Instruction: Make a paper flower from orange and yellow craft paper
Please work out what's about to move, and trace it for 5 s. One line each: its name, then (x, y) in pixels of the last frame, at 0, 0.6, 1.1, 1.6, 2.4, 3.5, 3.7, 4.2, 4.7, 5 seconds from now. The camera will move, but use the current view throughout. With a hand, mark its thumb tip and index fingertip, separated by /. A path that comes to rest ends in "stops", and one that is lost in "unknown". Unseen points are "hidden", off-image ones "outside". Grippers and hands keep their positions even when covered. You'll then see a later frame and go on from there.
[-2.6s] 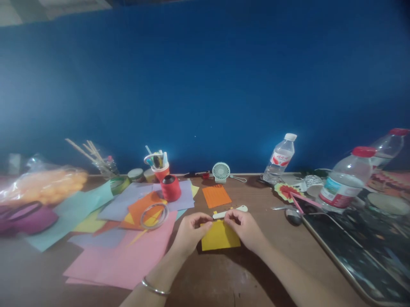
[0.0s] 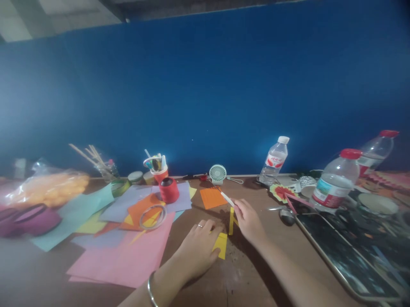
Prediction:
yellow paper sheet: (215, 244) (195, 238) (203, 240) (202, 239) (201, 237) (196, 230) (197, 230) (196, 229) (197, 230) (198, 232)
white-handled knife: (228, 200) (221, 198) (216, 212) (212, 227) (216, 225) (211, 221) (214, 222) (215, 216) stops
yellow paper strip: (231, 222) (234, 212) (236, 206) stops
left hand: (217, 249)/(224, 230) (195, 247)/(203, 234) (204, 229)/(206, 233) unknown
right hand: (235, 205)/(228, 200) (231, 207)/(228, 213) (235, 219)/(230, 216) (239, 229)/(236, 233) (244, 228)/(238, 232) (235, 231)/(226, 229) (233, 236)/(230, 232) (231, 238)/(230, 233) (231, 234)/(234, 234) (232, 233)/(235, 234)

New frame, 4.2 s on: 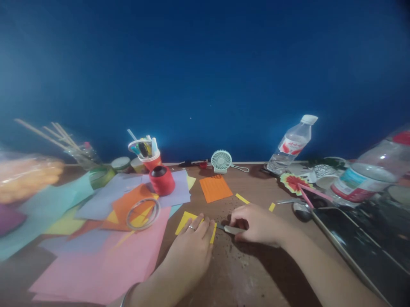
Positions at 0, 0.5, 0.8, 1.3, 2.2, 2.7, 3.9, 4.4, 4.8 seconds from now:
left hand: (209, 242)/(216, 222) (210, 244)/(216, 224) (215, 249)/(217, 224) (208, 249)/(215, 223) (211, 251)/(216, 221) (210, 251)/(216, 221) (217, 249)/(220, 224) stops
right hand: (239, 239)/(238, 233) (238, 234)/(241, 234) (240, 233)/(243, 234) (243, 228)/(248, 234) (241, 227)/(249, 232) (242, 226)/(244, 231) stops

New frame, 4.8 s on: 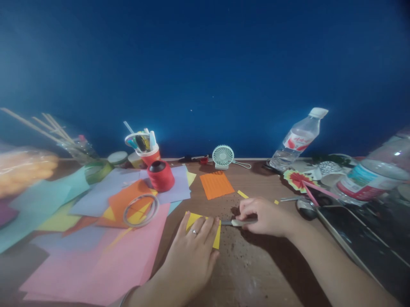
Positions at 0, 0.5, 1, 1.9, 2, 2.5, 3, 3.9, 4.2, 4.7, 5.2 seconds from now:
yellow paper sheet: (202, 229) (202, 230) (202, 229) (201, 229) (201, 229) (201, 229) (207, 235) stops
left hand: (219, 248)/(221, 221) (219, 248)/(221, 222) (219, 249)/(221, 222) (217, 249)/(218, 221) (217, 248)/(218, 221) (218, 248)/(218, 222) (220, 251)/(224, 228) (219, 250)/(227, 229) stops
right hand: (245, 224)/(245, 229) (241, 221)/(239, 226) (243, 221)/(244, 227) (243, 220)/(245, 228) (243, 220)/(244, 228) (239, 221)/(241, 226) (250, 229)/(250, 231) (247, 225)/(255, 230) (243, 226)/(252, 230) (244, 225)/(250, 229) (240, 224)/(242, 227)

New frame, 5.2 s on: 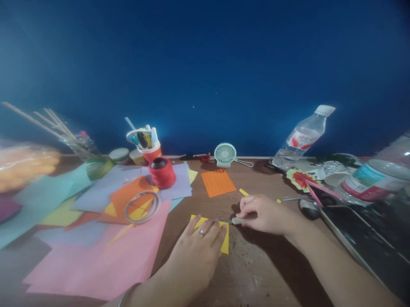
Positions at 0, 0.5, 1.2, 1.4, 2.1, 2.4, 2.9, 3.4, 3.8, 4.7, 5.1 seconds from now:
yellow paper sheet: (209, 233) (209, 233) (219, 242) stops
white-handled knife: (236, 221) (231, 220) (244, 227) (244, 227) (243, 227) (242, 227) (239, 226) (236, 225) (235, 224) stops
left hand: (219, 248)/(228, 228) (219, 250)/(228, 229) (219, 256)/(224, 233) (219, 257)/(225, 232) (221, 255)/(218, 227) (220, 253)/(218, 227) (220, 251)/(218, 228) (218, 249)/(218, 229) (219, 250)/(220, 230) (217, 258)/(224, 236) (216, 256)/(225, 235)
right hand: (241, 222)/(243, 226) (236, 220)/(237, 224) (256, 230)/(258, 232) (256, 229)/(259, 231) (255, 229)/(260, 232) (251, 228)/(257, 232) (248, 226)/(254, 232) (243, 226)/(249, 231) (239, 226)/(245, 230) (237, 224)/(243, 231) (241, 224)/(247, 230)

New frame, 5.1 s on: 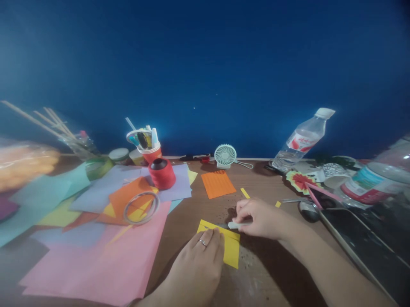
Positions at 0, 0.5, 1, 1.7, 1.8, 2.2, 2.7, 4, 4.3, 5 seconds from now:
yellow paper sheet: (218, 243) (218, 243) (218, 243) (217, 243) (217, 243) (217, 243) (218, 243) (199, 244) (201, 260) (201, 260)
white-handled knife: (233, 225) (227, 224) (220, 223) (214, 223) (213, 223) (213, 223) (206, 206) hidden hidden hidden
thin tape roll: (142, 208) (142, 208) (142, 208) (142, 208) (142, 208) (142, 208) (142, 208) (142, 208) (140, 199) (132, 188)
yellow paper strip: hidden hidden hidden hidden hidden hidden hidden (219, 231) (228, 238) (240, 262)
left hand: (215, 259)/(225, 237) (216, 259)/(225, 239) (214, 258)/(224, 238) (215, 259)/(224, 237) (215, 258)/(224, 237) (213, 258)/(225, 238) (215, 259)/(224, 237) (203, 239)/(203, 235) (157, 209)/(160, 207) (120, 207)/(130, 191)
right hand: (241, 226)/(247, 232) (237, 225)/(241, 231) (231, 224)/(235, 229) (227, 223)/(228, 227) (227, 223)/(228, 227) (226, 222)/(226, 226) (220, 210)/(215, 202) (248, 227)/(242, 231) (249, 227)/(244, 231) (259, 218)/(250, 220)

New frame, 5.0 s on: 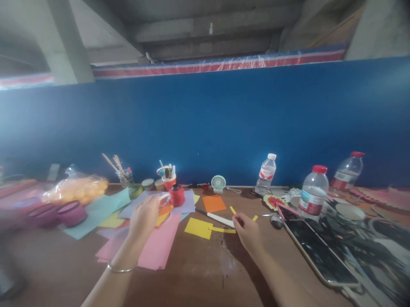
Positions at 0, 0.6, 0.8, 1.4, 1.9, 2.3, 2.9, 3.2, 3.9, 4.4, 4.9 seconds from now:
thin tape roll: (161, 202) (210, 218) (215, 222) (199, 210) (216, 220) (215, 218) (203, 214) (199, 214) (198, 213) (204, 215) (203, 218)
left hand: (160, 206)/(164, 200) (199, 209)/(203, 207) (205, 217)/(207, 216) (193, 212)/(193, 214) (203, 217)/(205, 214) (201, 216)/(205, 214) (206, 220)/(205, 209) (204, 222)/(205, 209) (203, 222)/(204, 209) (204, 219)/(204, 215) (203, 216)/(203, 214)
right hand: (237, 218)/(233, 222) (224, 221)/(217, 214) (226, 218)/(223, 216) (258, 202)/(255, 207) unknown

